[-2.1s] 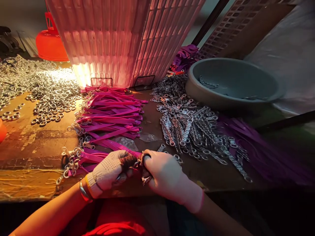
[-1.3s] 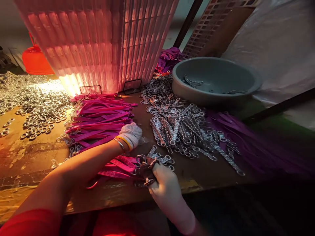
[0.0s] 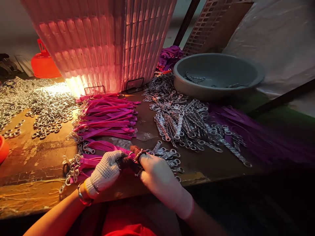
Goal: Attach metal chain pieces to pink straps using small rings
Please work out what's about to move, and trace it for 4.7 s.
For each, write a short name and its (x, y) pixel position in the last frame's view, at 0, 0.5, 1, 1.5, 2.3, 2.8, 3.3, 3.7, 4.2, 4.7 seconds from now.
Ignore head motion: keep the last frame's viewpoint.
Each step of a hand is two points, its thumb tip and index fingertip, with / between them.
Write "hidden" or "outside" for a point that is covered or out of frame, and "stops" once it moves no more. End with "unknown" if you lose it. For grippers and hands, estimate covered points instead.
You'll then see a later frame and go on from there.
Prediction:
pink strap: (106, 146) (122, 152) (126, 151) hidden hidden hidden hidden hidden hidden hidden
pink strap: hidden hidden hidden hidden (108, 134) (103, 135) (97, 143) (103, 147) (109, 147) (111, 146)
metal chain piece: (139, 168) (148, 164) (158, 153) hidden hidden hidden hidden hidden hidden hidden
metal chain piece: hidden hidden (159, 120) (140, 142) (139, 175) (153, 163) (140, 162) (135, 164) (142, 171) (144, 166)
handful of small metal rings: hidden hidden (111, 159) (114, 161) (117, 171) hidden hidden hidden hidden hidden
left hand: (128, 159)/(131, 164) (105, 151)/(107, 156) (118, 138)/(124, 145) (127, 145)/(129, 144) (130, 151)/(127, 164) (125, 138)/(125, 136) (124, 148)/(126, 151) (126, 154)/(125, 161) (130, 157)/(129, 166) (133, 159)/(135, 165)
right hand: (146, 167)/(137, 167) (150, 161)/(147, 162) (162, 124)/(161, 123) (143, 140)/(132, 133) (141, 168)/(136, 169) (153, 160)/(143, 155) (143, 161)/(137, 160) (140, 163)/(134, 162) (144, 165)/(140, 166) (149, 168)/(145, 169)

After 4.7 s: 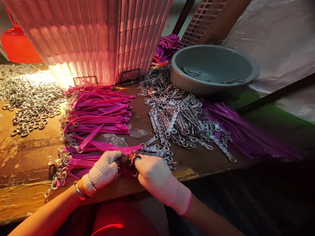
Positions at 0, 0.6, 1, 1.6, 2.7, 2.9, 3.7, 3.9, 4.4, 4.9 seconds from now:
pink strap: hidden hidden hidden hidden hidden (100, 128) (100, 148) (100, 148) (101, 146) (102, 145)
metal chain piece: (136, 168) (154, 156) hidden hidden hidden hidden hidden hidden hidden hidden
metal chain piece: hidden (173, 114) (174, 115) (154, 135) (151, 169) (151, 171) (132, 171) stops
handful of small metal rings: hidden (111, 162) (100, 172) (104, 177) hidden hidden hidden hidden hidden hidden
left hand: (125, 160)/(127, 166) (116, 145)/(127, 148) (110, 151)/(113, 158) (114, 158)/(113, 164) unknown
right hand: (141, 168)/(137, 169) (170, 115)/(174, 117) (173, 118)/(176, 118) (155, 132)/(145, 125) (145, 158)/(141, 163) (144, 162)/(136, 164) (140, 169)/(133, 169) (143, 172)/(136, 172) (142, 168)/(135, 169) (140, 169)/(137, 173)

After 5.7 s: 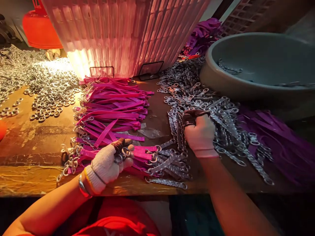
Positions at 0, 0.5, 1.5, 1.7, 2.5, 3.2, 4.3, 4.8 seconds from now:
pink strap: hidden hidden hidden hidden (108, 128) (109, 137) hidden (124, 156)
metal chain piece: (188, 122) (151, 166) (150, 174) (151, 166) (151, 161) (145, 159) (169, 161) hidden
handful of small metal rings: (122, 155) (117, 168) hidden hidden hidden hidden hidden hidden
left hand: (124, 144)/(129, 142) (129, 149)/(130, 149) (144, 167)/(135, 172) (151, 150)/(143, 154) (143, 137)/(140, 141) (144, 162)/(141, 161) unknown
right hand: (186, 118)/(184, 115) (145, 158)/(136, 144) (151, 168)/(151, 169) (149, 160)/(153, 159) (164, 158)/(150, 148) (154, 159)/(147, 156) (184, 119)/(184, 119) unknown

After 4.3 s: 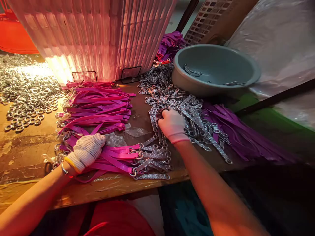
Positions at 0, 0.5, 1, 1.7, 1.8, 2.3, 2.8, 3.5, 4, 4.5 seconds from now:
pink strap: hidden hidden hidden hidden hidden hidden (88, 125) (86, 139) (94, 146) (97, 147)
metal chain piece: (161, 115) hidden hidden (124, 171) (120, 171) (123, 167) (136, 152) (131, 160) (132, 173) (133, 172)

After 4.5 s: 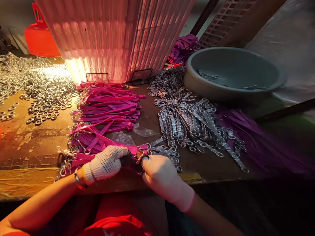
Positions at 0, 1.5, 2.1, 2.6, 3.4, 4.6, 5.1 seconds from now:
pink strap: hidden (89, 131) (89, 127) (92, 141) (96, 155) (112, 148) (112, 148)
metal chain piece: hidden (134, 160) (142, 167) (144, 161) (144, 163) (158, 141) (158, 141)
metal chain piece: hidden hidden hidden hidden hidden (170, 127) (176, 123)
left hand: (121, 158)/(128, 162) (125, 148)/(124, 143) (117, 117)/(119, 116) (129, 132)/(126, 139) (129, 156)/(138, 158) (129, 164)/(134, 165) (118, 133)/(129, 143)
right hand: (149, 165)/(145, 169) (135, 158)/(128, 151) (140, 158)/(136, 162) (147, 155)/(135, 148) (150, 161)/(137, 148) (168, 131)/(167, 131) (175, 121)/(173, 119)

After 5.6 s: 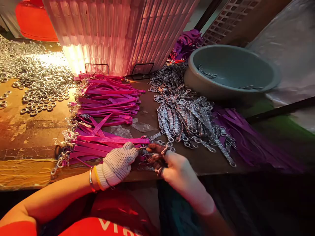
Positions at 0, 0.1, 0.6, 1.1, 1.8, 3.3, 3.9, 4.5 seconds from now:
pink strap: hidden hidden hidden hidden hidden (102, 114) (105, 114) (103, 132)
metal chain piece: (159, 167) (155, 162) (147, 158) (145, 161) (141, 167) (148, 154) (145, 155) (140, 155)
left hand: (128, 159)/(138, 153) (128, 157)/(138, 154) (136, 155)/(143, 156) (134, 141)/(137, 149) (137, 157)/(140, 144) (119, 121)/(126, 116) (127, 121)/(127, 122) (137, 147)/(133, 155)
right hand: (154, 159)/(145, 146) (157, 167)/(143, 150) (155, 160)/(146, 158) (152, 161)/(147, 158) (143, 165)/(131, 151) (151, 148)/(139, 135) (149, 149)/(138, 136) (146, 154)/(139, 152)

